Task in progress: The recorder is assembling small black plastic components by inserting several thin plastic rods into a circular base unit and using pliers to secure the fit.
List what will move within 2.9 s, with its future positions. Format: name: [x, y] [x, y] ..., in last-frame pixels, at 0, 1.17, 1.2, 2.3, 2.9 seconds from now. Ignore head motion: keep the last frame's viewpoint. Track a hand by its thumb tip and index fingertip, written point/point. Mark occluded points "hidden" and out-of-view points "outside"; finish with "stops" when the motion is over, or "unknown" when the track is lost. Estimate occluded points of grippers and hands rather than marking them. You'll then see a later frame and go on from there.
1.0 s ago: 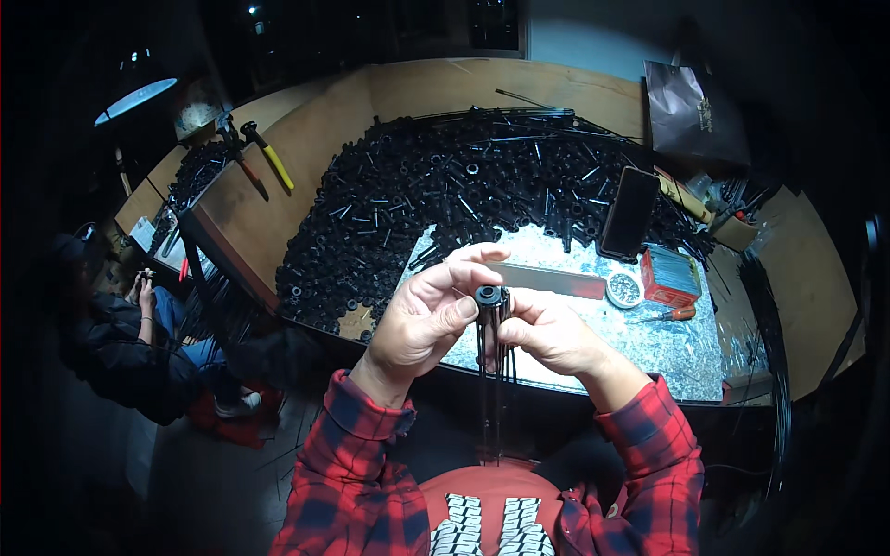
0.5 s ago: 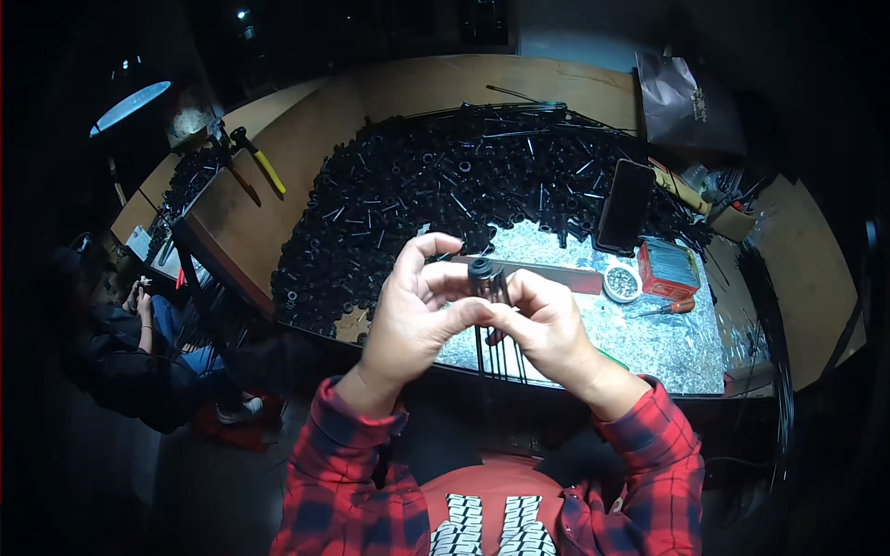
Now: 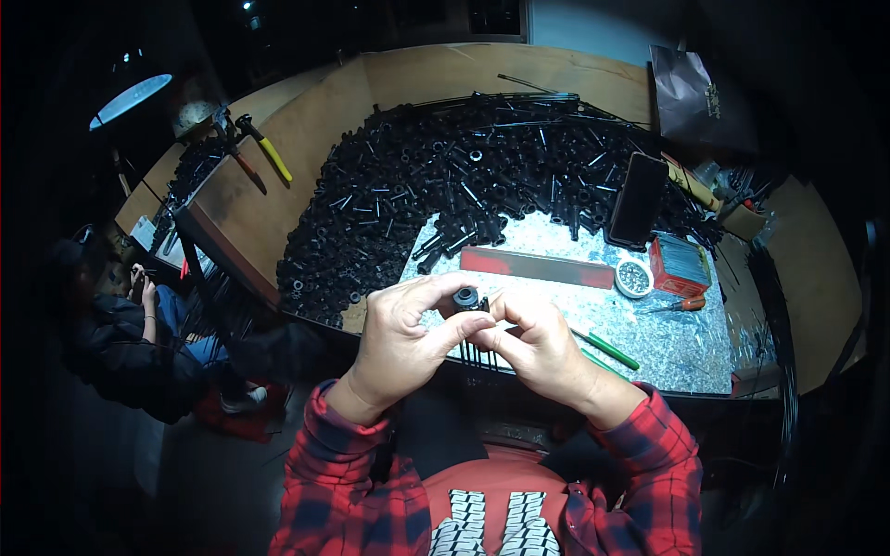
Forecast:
black plastic hub with thin rods: [469, 302] [456, 325] [457, 326] [444, 366] [463, 375]
green-handled pliers: [590, 345] [590, 345] [590, 345] [570, 321] [539, 356]
left hand: [482, 319]/[473, 284] [478, 324]/[462, 308] [477, 324]/[462, 309] [470, 365]/[458, 365] [508, 395]/[477, 342]
right hand: [476, 330]/[484, 330] [464, 342]/[475, 338] [465, 342]/[476, 339] [572, 368]/[587, 363] [575, 349]/[572, 324]

